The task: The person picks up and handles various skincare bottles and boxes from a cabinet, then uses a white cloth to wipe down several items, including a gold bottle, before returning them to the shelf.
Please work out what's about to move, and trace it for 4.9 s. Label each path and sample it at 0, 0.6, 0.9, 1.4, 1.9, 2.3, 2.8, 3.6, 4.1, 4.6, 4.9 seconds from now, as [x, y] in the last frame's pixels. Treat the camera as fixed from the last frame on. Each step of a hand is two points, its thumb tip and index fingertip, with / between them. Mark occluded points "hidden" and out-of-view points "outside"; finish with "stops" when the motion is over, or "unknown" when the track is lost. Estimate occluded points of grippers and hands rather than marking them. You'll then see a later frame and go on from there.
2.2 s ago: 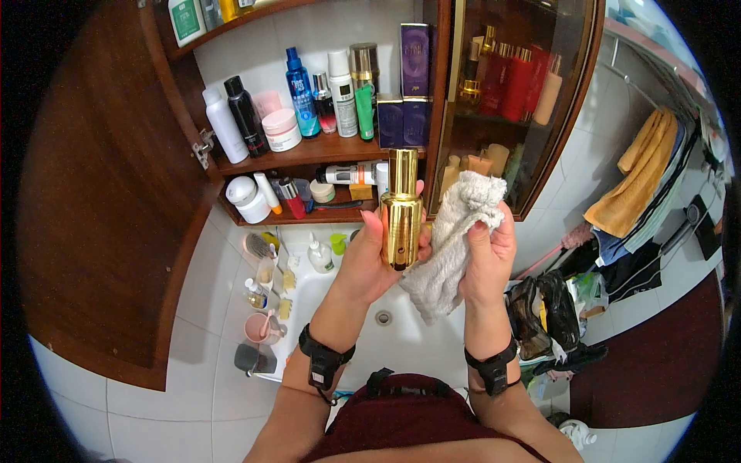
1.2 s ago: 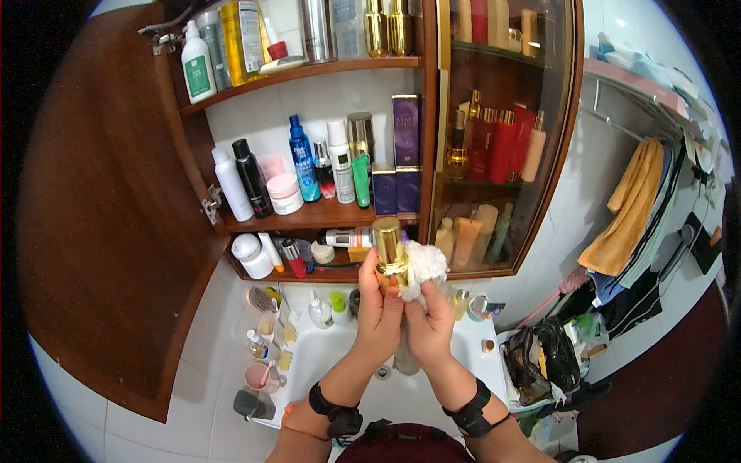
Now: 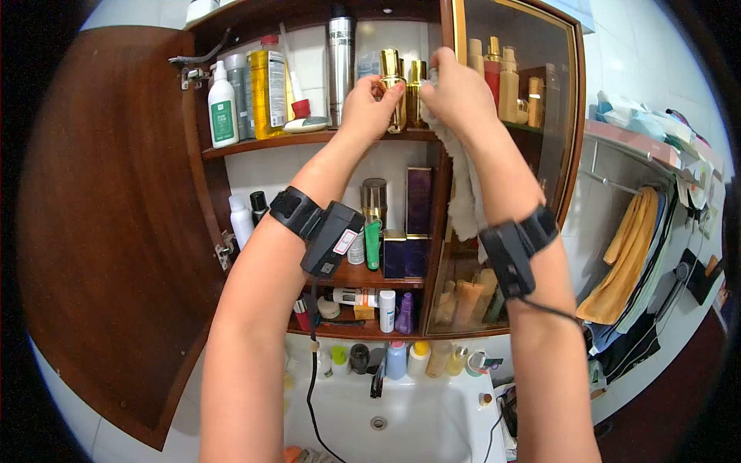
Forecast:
white cloth: [461, 185] [426, 162] [433, 154] [447, 143] [503, 145] [490, 147] [478, 141] [463, 125] [487, 142] [479, 158] [477, 163]
gold bottle: [393, 90] [363, 89] [361, 89] [367, 89] [398, 88] [406, 87] [410, 97] [408, 96] [410, 96] [416, 102] [416, 102]
gold bottle: [391, 82] [391, 82] [391, 82] [391, 82] [391, 82] [391, 82] [391, 82] [391, 82] [391, 82] [396, 96] [398, 97]
gold bottle: [417, 102] [417, 102] [417, 102] [420, 95] [431, 82] [433, 92] [373, 420] stops
gold bottle cap: [417, 69] hidden hidden hidden [428, 37] [434, 37] hidden hidden [427, 56] [426, 71] [426, 80]
left hand: [400, 86]/[382, 82] [384, 86]/[375, 80] [385, 85]/[377, 77] [391, 86]/[381, 79] [414, 91]/[398, 75] [414, 93]/[401, 79] [427, 97]/[403, 84] [426, 114]/[400, 101] [411, 115]/[411, 112] [395, 82]/[387, 66] [399, 87]/[386, 69]
right hand: [429, 80]/[437, 73] [420, 71]/[422, 69] [417, 74]/[418, 68] [418, 68]/[413, 53] [441, 38]/[435, 26] [445, 33]/[438, 25] [445, 40]/[439, 33] [422, 53]/[416, 35] [436, 67]/[432, 44] [436, 82]/[430, 62] [437, 87]/[430, 68]

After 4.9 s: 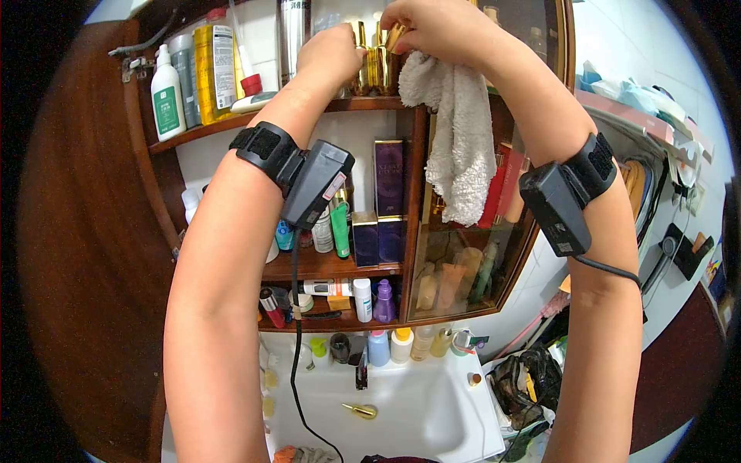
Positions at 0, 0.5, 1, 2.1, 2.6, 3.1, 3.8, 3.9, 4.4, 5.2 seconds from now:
white cloth: [459, 133] [456, 146] [460, 169] [463, 177] [469, 235] [423, 383] [455, 352] [426, 364] [413, 405] [392, 352]
gold bottle: [360, 60] [359, 55] [360, 54] [360, 51] [344, 119] [343, 341] [337, 406] [343, 415] [346, 413] [372, 378]
gold bottle cap: [395, 37] [390, 56] [394, 78] [401, 83] [414, 128] [395, 309] [380, 389] [384, 408] [383, 400] hidden
left hand: [362, 51]/[347, 33] [371, 63]/[355, 42] [371, 70]/[353, 47] [369, 56]/[364, 37] [342, 96]/[329, 55] [318, 310]/[369, 274] [302, 388]/[364, 375] [306, 402]/[372, 393] [314, 387]/[367, 387] [336, 365]/[377, 336]
right hand: [408, 45]/[399, 25] [404, 61]/[395, 42] [398, 90]/[396, 64] [403, 94]/[403, 68] [413, 139]/[423, 109] [397, 323]/[399, 285] [503, 307]/[476, 273] [472, 319]/[443, 301] [414, 387]/[407, 381] [379, 385]/[384, 352]

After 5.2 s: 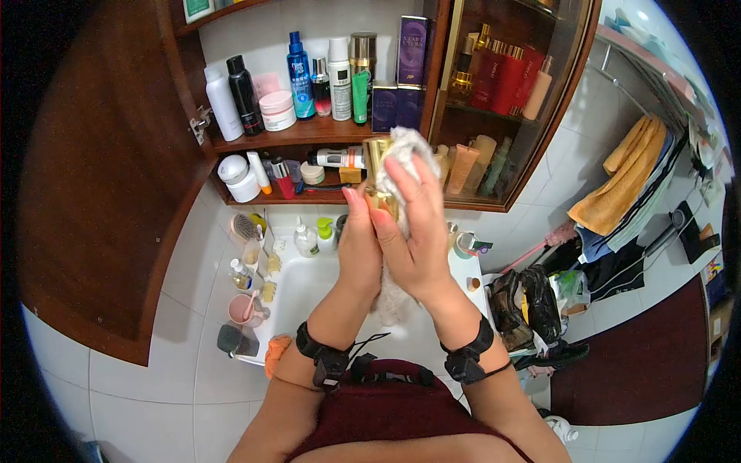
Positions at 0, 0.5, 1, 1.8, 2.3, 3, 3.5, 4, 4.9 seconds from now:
white cloth: [403, 174] [412, 243] [414, 195] [424, 271] [437, 165] [410, 263] [420, 200] [402, 226] [433, 237]
gold bottle: [380, 188] [396, 193] [386, 170] [405, 187] [403, 186] [397, 173] [384, 171] [386, 174] [407, 212]
left hand: [343, 187]/[388, 172] [366, 181]/[392, 166] [364, 178]/[386, 163] [386, 209]/[397, 176] [382, 200]/[402, 181] [397, 207]/[399, 170] [369, 197]/[393, 171] [363, 204]/[398, 190] [400, 226]/[414, 207]
right hand: [385, 216]/[395, 168] [422, 186]/[407, 150] [400, 231]/[392, 198] [435, 216]/[435, 186] [402, 221]/[406, 173] [414, 214]/[420, 166] [416, 219]/[415, 170] [421, 247]/[405, 240] [430, 141]/[415, 138]

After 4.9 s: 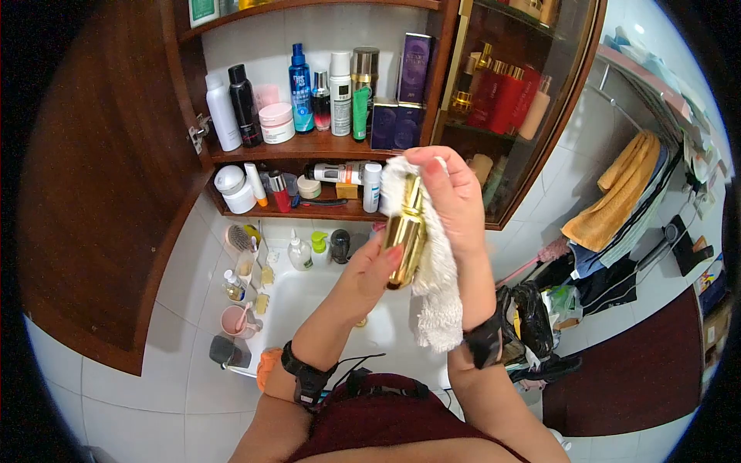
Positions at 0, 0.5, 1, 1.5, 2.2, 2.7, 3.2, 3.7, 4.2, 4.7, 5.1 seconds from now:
white cloth: [433, 260] [388, 263] [401, 263] [415, 288] [392, 216] [390, 283] [403, 277] [391, 282] [388, 280] [436, 188] [418, 251]
gold bottle: [406, 234] [387, 194] [417, 198] [408, 215] [380, 169] [396, 190] [393, 180] [400, 174] [411, 179] [406, 185] [379, 90]
gold bottle cap: hidden hidden [373, 214] hidden hidden [408, 167] [395, 149] hidden hidden hidden hidden
left hand: [400, 248]/[413, 228] [392, 219]/[387, 201] [354, 208]/[372, 201] [397, 178]/[399, 181] [374, 151]/[383, 157] [364, 143]/[392, 159] [366, 133]/[390, 138] [367, 152]/[395, 149] [424, 204]/[400, 157] [407, 206]/[401, 168] [406, 115]/[375, 76]
right hand: [433, 166]/[418, 162] [409, 210]/[410, 172] [426, 197]/[429, 170] [432, 189]/[404, 198] [386, 237]/[385, 210] [406, 227]/[418, 206] [413, 222]/[406, 192] [414, 220]/[408, 190] [402, 213]/[403, 191] [430, 186]/[430, 157] [446, 191]/[447, 180]

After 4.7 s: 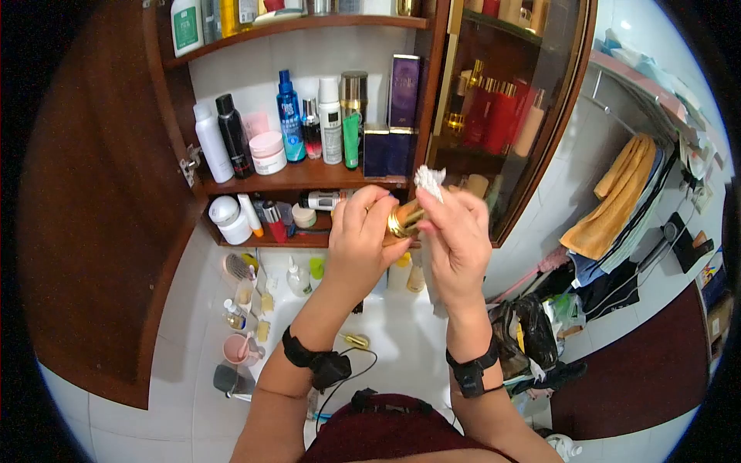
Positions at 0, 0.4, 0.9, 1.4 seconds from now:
white cloth: [431, 226] [415, 290] [419, 268] hidden
gold bottle: [401, 220] [367, 125] outside outside
left hand: [402, 240]/[395, 203] [397, 151]/[362, 109] outside outside
right hand: [424, 223]/[423, 194] [441, 226]/[442, 216] [413, 220]/[416, 206] unknown

